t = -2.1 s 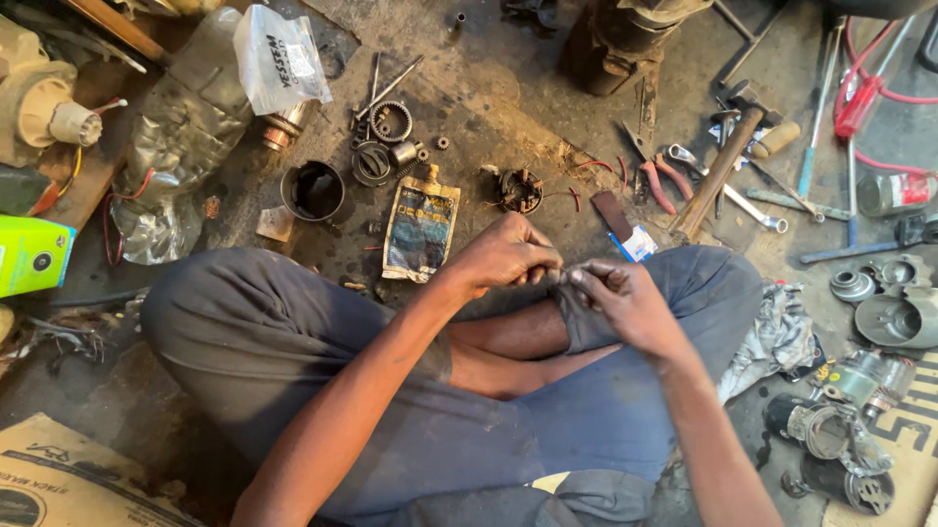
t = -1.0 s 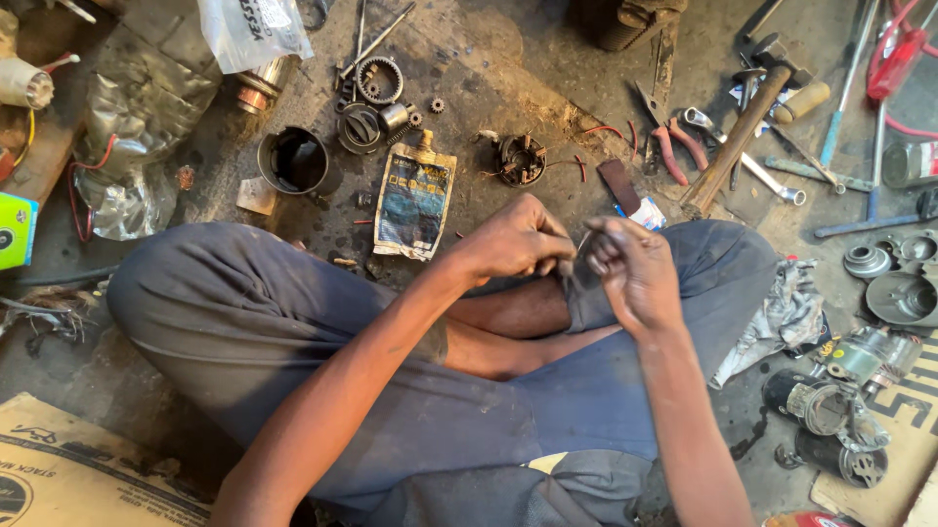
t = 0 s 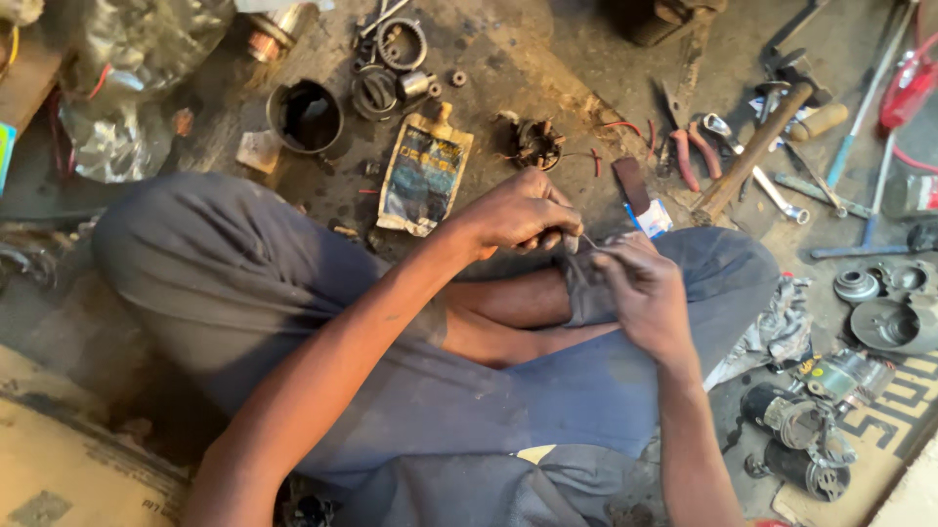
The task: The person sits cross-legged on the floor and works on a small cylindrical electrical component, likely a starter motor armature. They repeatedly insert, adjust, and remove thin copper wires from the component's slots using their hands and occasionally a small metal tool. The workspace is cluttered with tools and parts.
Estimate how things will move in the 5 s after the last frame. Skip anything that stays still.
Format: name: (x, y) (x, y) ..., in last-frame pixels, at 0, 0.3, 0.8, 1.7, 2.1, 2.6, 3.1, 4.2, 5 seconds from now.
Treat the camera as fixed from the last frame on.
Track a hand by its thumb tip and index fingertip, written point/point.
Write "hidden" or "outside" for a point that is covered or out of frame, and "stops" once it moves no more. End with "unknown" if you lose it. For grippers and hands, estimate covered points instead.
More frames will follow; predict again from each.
thin copper wire: (589, 243) (591, 247) (593, 248) (578, 241) (563, 230) (544, 216) (526, 202) (526, 202) hidden
dirty grey-white rag: (771, 331) (771, 331) (771, 331) (771, 331) (771, 331) (771, 331) (795, 352) (727, 348) (732, 357)
left hand: (580, 228)/(568, 248) (589, 235)/(572, 255) (577, 219)/(565, 241) (571, 239)/(558, 257) (554, 220)/(541, 221) (589, 318)/(594, 250) (654, 349)/(657, 307) (668, 305)/(630, 244) (512, 209)/(512, 210)
right hand: (600, 250)/(595, 251) (622, 229)/(601, 223) (631, 268)/(634, 294) (591, 235)/(575, 238) (701, 299)/(700, 294) (703, 268)/(751, 257) (761, 356)/(769, 356) (633, 323)/(630, 305) (649, 259)/(651, 225)

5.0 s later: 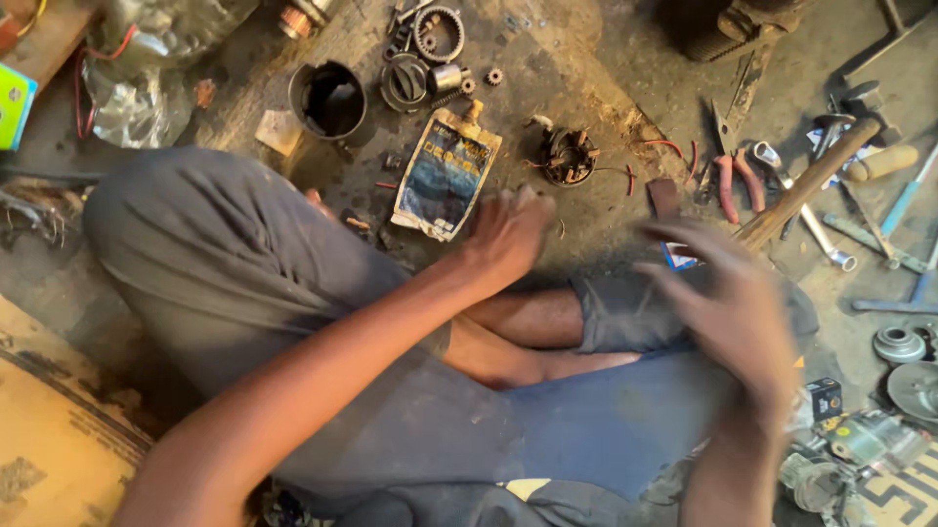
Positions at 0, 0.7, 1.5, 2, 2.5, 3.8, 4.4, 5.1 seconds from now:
round starter motor brush holder: (567, 155) (566, 165) (569, 174) (570, 172) (569, 170) (556, 172) (566, 172) (565, 173)
left hand: (538, 218)/(538, 219) (543, 205)/(547, 184) (546, 193)/(560, 186) (551, 190)/(561, 183) (551, 192)/(555, 191) (520, 185)/(544, 174) (533, 185)/(553, 164) (534, 178)/(557, 167)
right hand: (679, 289)/(685, 253) (603, 239)/(595, 236) (576, 204)/(581, 182) (573, 201)/(575, 192) (569, 198)/(570, 184) (570, 204)/(569, 184) (571, 204)/(566, 182) (576, 196)/(571, 183)

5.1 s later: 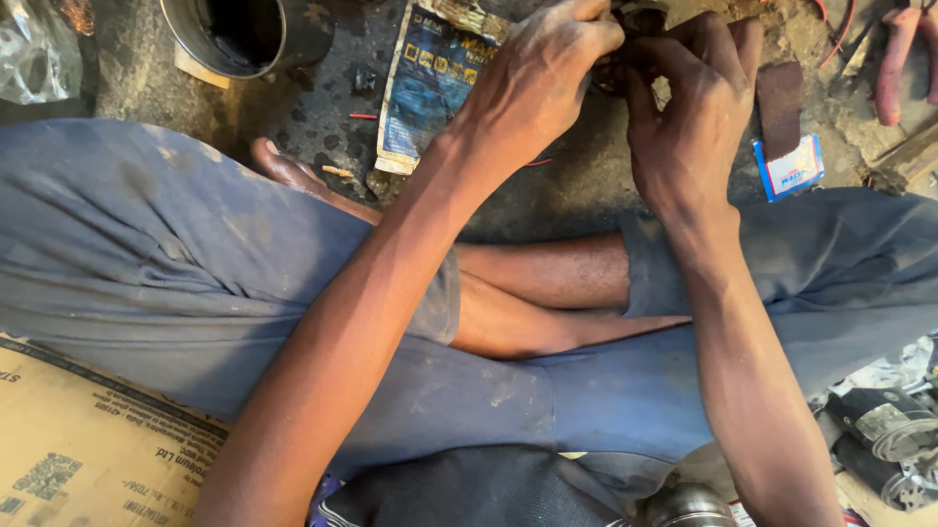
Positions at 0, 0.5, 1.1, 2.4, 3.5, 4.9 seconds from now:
left hand: (580, 53)/(615, 31) (579, 41)/(626, 1) (580, 46)/(630, 8) (585, 48)/outside (597, 38)/(628, 12) (569, 81)/outside

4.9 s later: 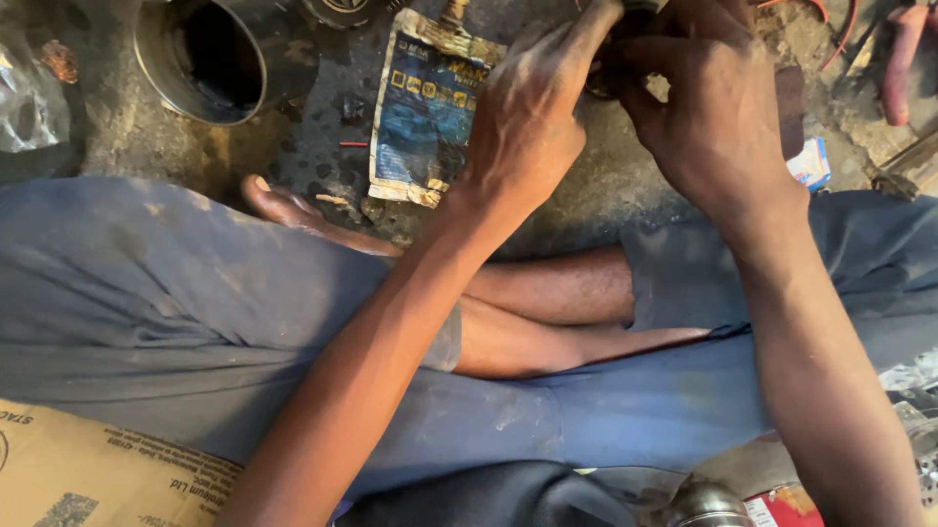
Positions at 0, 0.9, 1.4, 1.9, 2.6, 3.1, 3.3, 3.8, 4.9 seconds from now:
round starter motor brush holder: (619, 53) (599, 22) (613, 14) (610, 5) (596, 2) outside outside (592, 4) (599, 0)
left hand: (562, 88)/(613, 2) (547, 36)/outside (542, 26)/outside (535, 22)/outside (559, 23)/outside (553, 19)/outside (555, 24)/outside (546, 29)/outside (545, 26)/outside
right hand: (629, 87)/(621, 66) (587, 54)/(600, 30) (595, 54)/(595, 19) (616, 38)/outside (607, 31)/outside (603, 30)/(595, 8) (602, 28)/outside (608, 31)/(580, 5) (612, 46)/(635, 1)

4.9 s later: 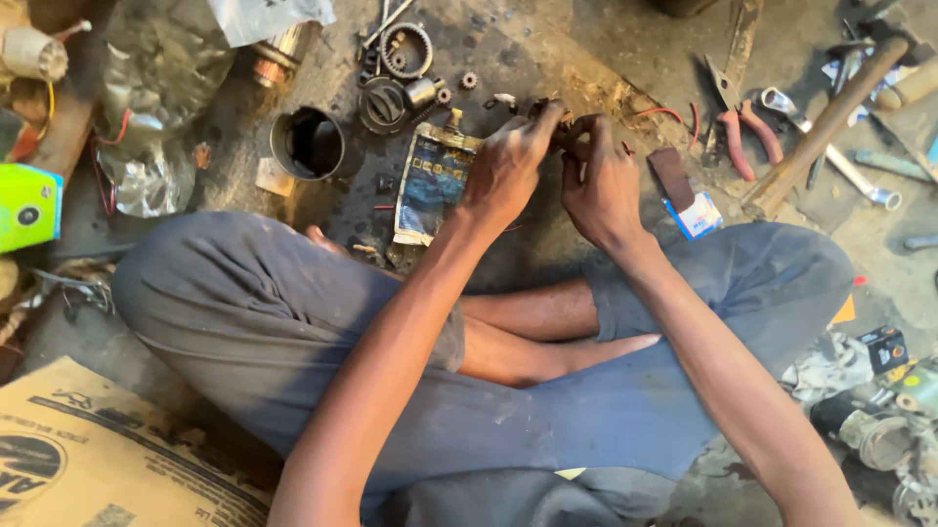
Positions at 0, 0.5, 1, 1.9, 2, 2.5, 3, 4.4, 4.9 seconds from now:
left hand: (524, 147)/(555, 103) (535, 135)/(564, 107) (541, 145)/(544, 116) (521, 140)/(547, 120) (521, 138)/(546, 120) (519, 138)/(552, 89) (522, 131)/(550, 72) (509, 129)/(549, 71) (516, 127)/(560, 61)
right hand: (571, 156)/(581, 127) (689, 150)/(694, 128) (630, 188)/(630, 177) (562, 145)/(556, 129) (562, 143)/(556, 127) (561, 150)/(552, 133) (563, 153)/(548, 134) (556, 148)/(541, 124) (560, 147)/(548, 124)

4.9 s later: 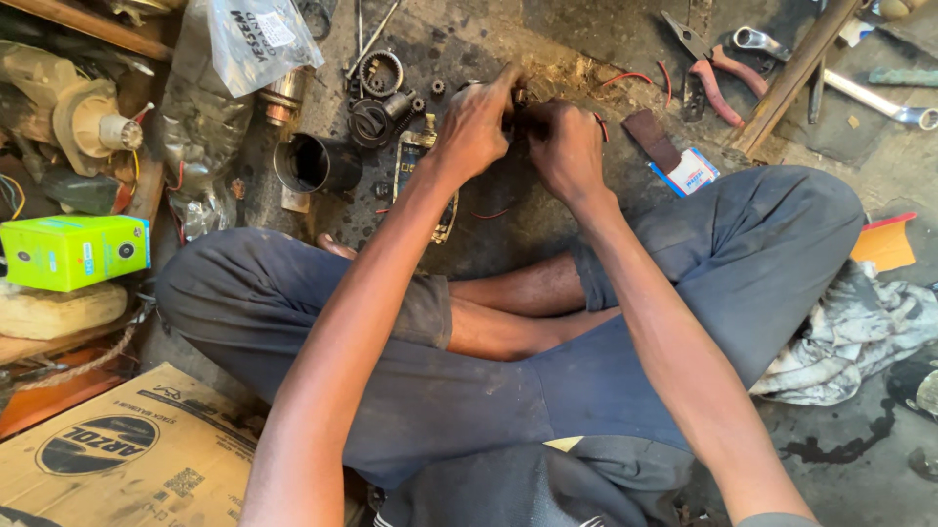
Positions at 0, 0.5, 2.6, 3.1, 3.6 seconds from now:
right hand: (537, 130)/(522, 111) (533, 132)/(521, 115) (493, 139)/(514, 140) (523, 127)/(536, 128) (527, 135)/(532, 139)

